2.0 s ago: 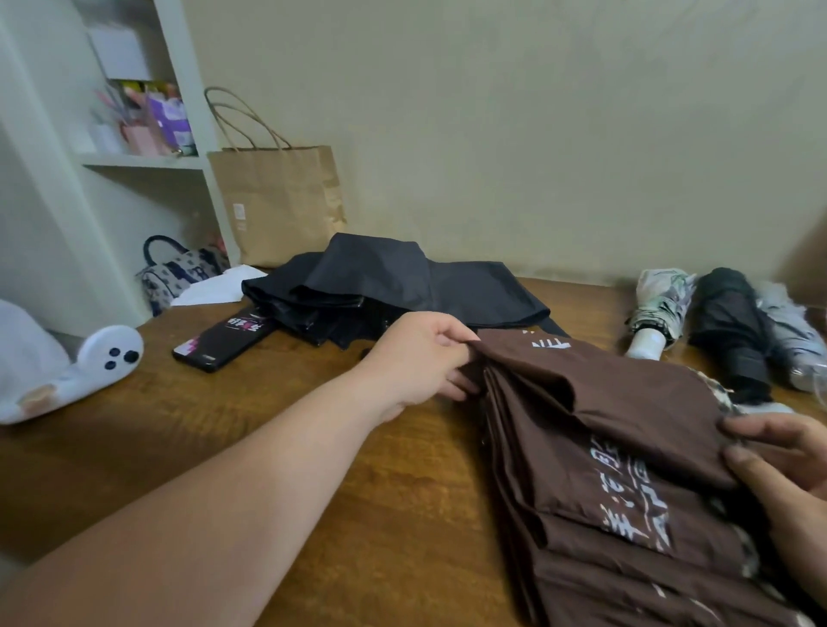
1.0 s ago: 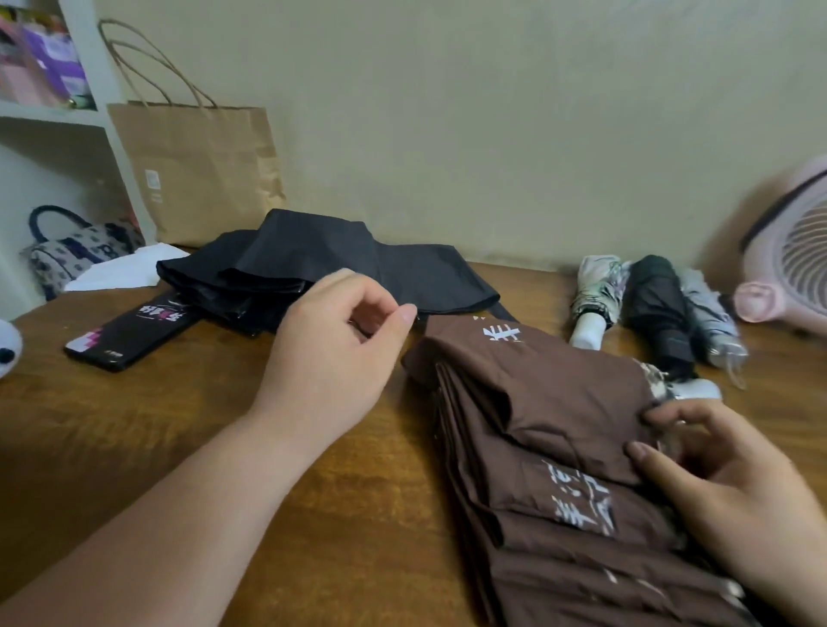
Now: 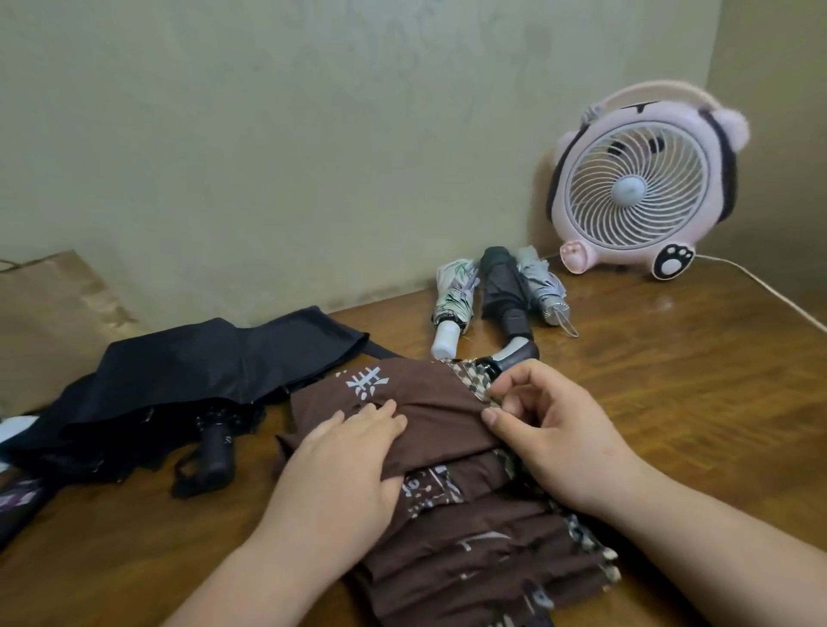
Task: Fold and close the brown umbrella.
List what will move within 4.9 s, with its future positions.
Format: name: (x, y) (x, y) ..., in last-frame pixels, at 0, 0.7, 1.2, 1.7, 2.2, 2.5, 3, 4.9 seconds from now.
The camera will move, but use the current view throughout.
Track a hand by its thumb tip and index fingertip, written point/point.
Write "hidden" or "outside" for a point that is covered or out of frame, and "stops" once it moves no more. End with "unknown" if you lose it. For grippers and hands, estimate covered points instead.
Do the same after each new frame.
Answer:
brown folding umbrella: (433, 472) (437, 468) (419, 471) (417, 461) (421, 447) (423, 450) (417, 452) (433, 491)
left hand: (403, 458)/(415, 395) (374, 430)/(397, 371) (311, 451)/(354, 440) (312, 470)/(338, 473) (359, 462)/(346, 378) (342, 477)/(334, 475) (286, 410)/(307, 390) (327, 512)/(318, 529)
right hand: (482, 409)/(493, 397) (513, 427)/(513, 412) (501, 446)/(474, 428) (448, 351)/(442, 326) (459, 352)/(447, 348) (472, 357)/(449, 350) (477, 366)/(442, 345) (465, 383)/(459, 378)

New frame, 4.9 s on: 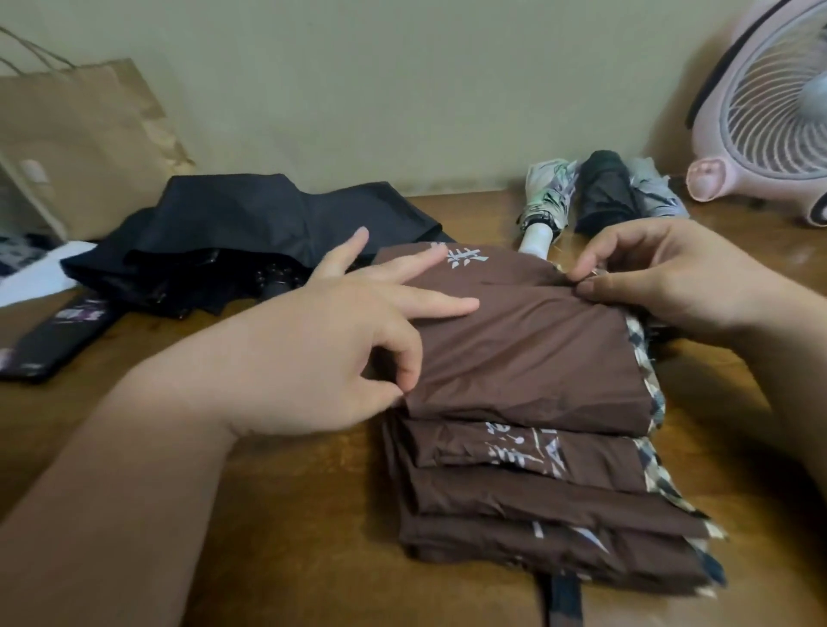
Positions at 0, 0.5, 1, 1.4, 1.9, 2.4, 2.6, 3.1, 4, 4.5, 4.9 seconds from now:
brown folding umbrella: (523, 394) (531, 358) hidden hidden hidden (537, 342) (585, 377) (526, 354) (535, 361) (531, 378) (532, 399)

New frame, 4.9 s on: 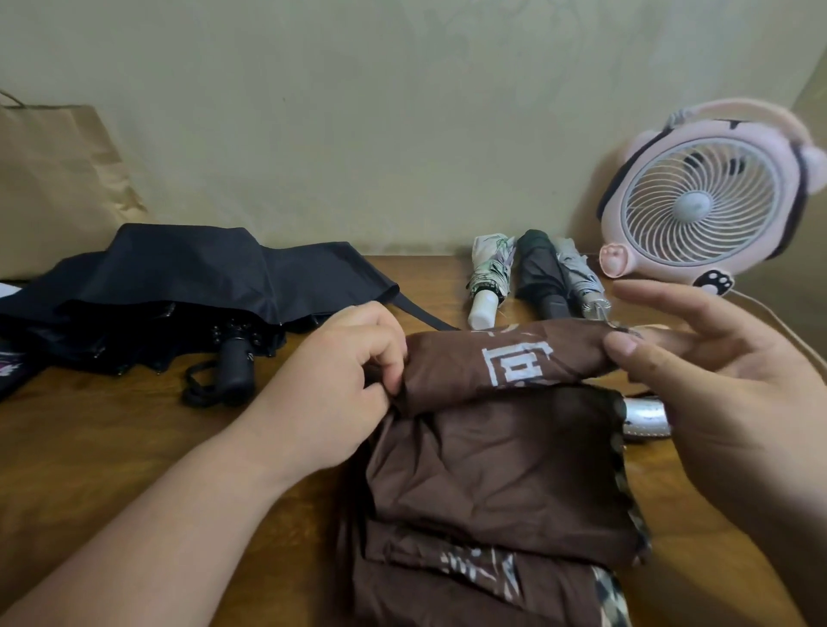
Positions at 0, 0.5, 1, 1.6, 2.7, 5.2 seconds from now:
brown folding umbrella: (498, 459) (485, 493) (490, 522) (514, 559) (494, 556) (463, 302)
left hand: (364, 389)/(387, 389) (354, 400)/(396, 387) (364, 444)/(381, 484) (466, 552)/(422, 515) (476, 427)/(479, 382) (196, 142)/(232, 159)
right hand: (626, 348)/(616, 288) (541, 550)/(546, 497) (568, 548)/(562, 465) (609, 592)/(600, 571) (480, 445)/(445, 383) (472, 318)/(442, 317)

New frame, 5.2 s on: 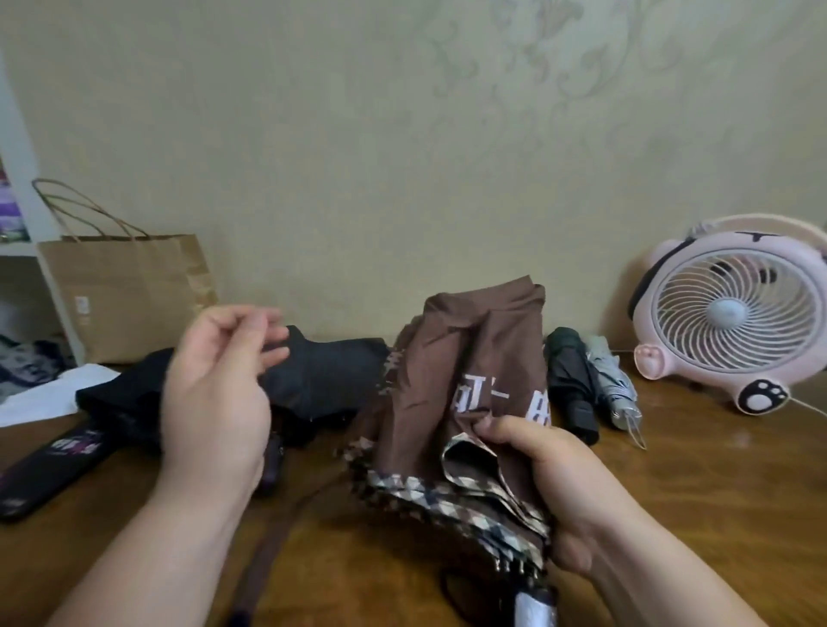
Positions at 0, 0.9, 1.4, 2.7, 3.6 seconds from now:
brown folding umbrella: (465, 420) (512, 417) (492, 387) (405, 429) (405, 443)
left hand: (252, 300)/(277, 309) (513, 372)/(530, 389) (507, 396)/(514, 428) (415, 456)/(462, 433) (395, 453)/(456, 438)
right hand: (472, 438)/(447, 432) (518, 481)/(451, 451) (431, 546)/(440, 489) (370, 339)/(409, 323) (443, 284)/(419, 289)

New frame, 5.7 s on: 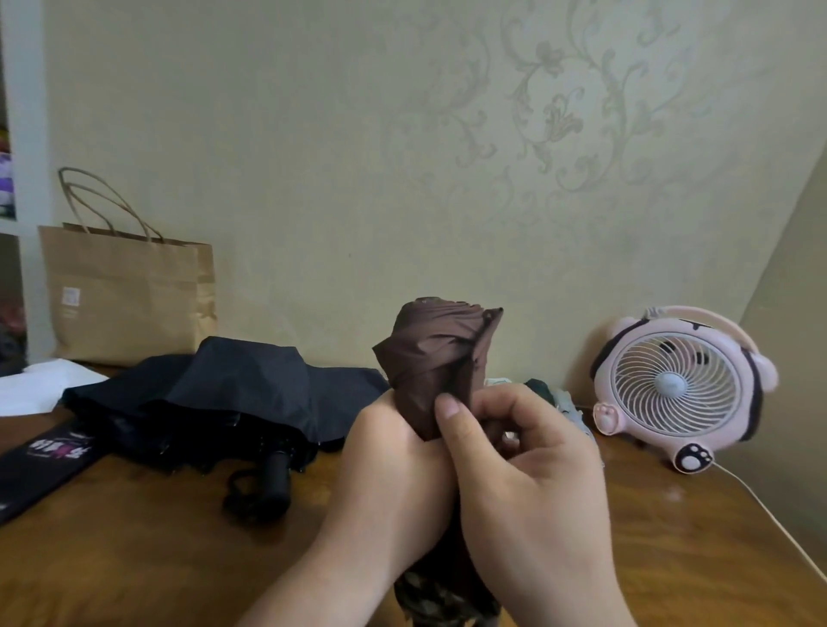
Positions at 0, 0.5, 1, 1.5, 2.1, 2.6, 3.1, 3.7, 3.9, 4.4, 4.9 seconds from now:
brown folding umbrella: (437, 407) (470, 460) (474, 472) (467, 476) (512, 438) (522, 450) (530, 475) (519, 468) (513, 477) (461, 556) (496, 447)
left hand: (447, 408)/(457, 420) (425, 413)/(438, 366) (491, 413)/(483, 355) (500, 440)/(499, 411) (533, 417)/(489, 417) (573, 480)/(522, 415) (548, 550)/(509, 522) (490, 476)/(478, 436) (538, 523)/(484, 465) (496, 557)/(455, 527) (468, 438)/(489, 416)
right hand: (429, 397)/(451, 430) (474, 406)/(505, 439) (519, 395)/(538, 413) (523, 351)/(515, 381) (517, 385)/(512, 386) (536, 408)/(536, 394) (552, 388)/(564, 422) (506, 395)/(520, 395) (528, 397)/(523, 410) (542, 584)/(490, 447) (521, 471)/(535, 455)

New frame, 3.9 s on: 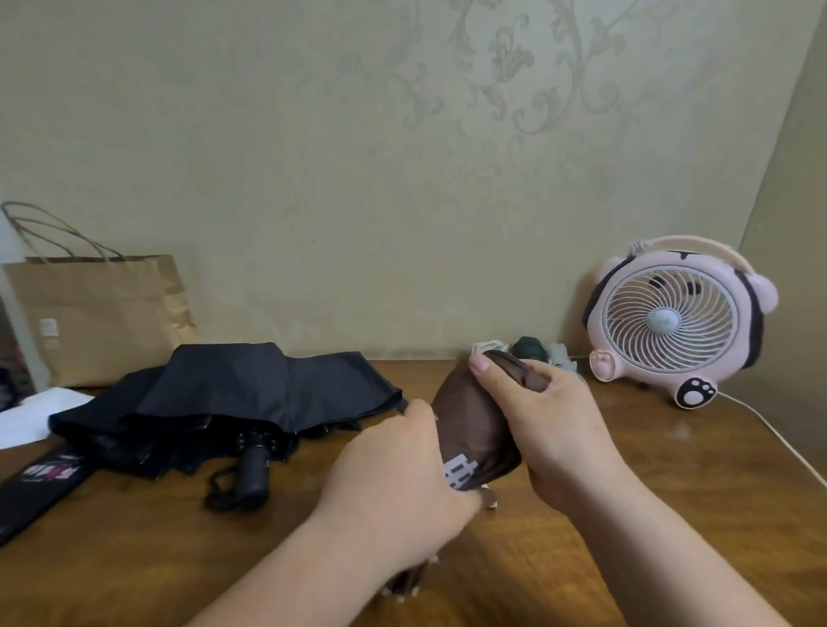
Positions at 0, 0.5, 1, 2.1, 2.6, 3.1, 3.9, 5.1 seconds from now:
brown folding umbrella: (465, 440) (423, 523) (454, 412) (425, 568) (415, 597) (403, 567) (418, 613) (455, 494)
left hand: (494, 481)/(436, 432) (464, 519)/(420, 495) (422, 407)/(442, 382) (473, 577)/(453, 426) (453, 501)/(400, 447) (406, 511)/(390, 467) (403, 536)/(390, 523) (372, 477)/(378, 439)
right hand: (470, 358)/(473, 371) (500, 541)/(447, 413) (484, 432)/(496, 414) (495, 567)/(507, 542) (480, 591)/(489, 575) (458, 503)/(484, 503) (454, 509)/(464, 509) (492, 505)/(517, 483)

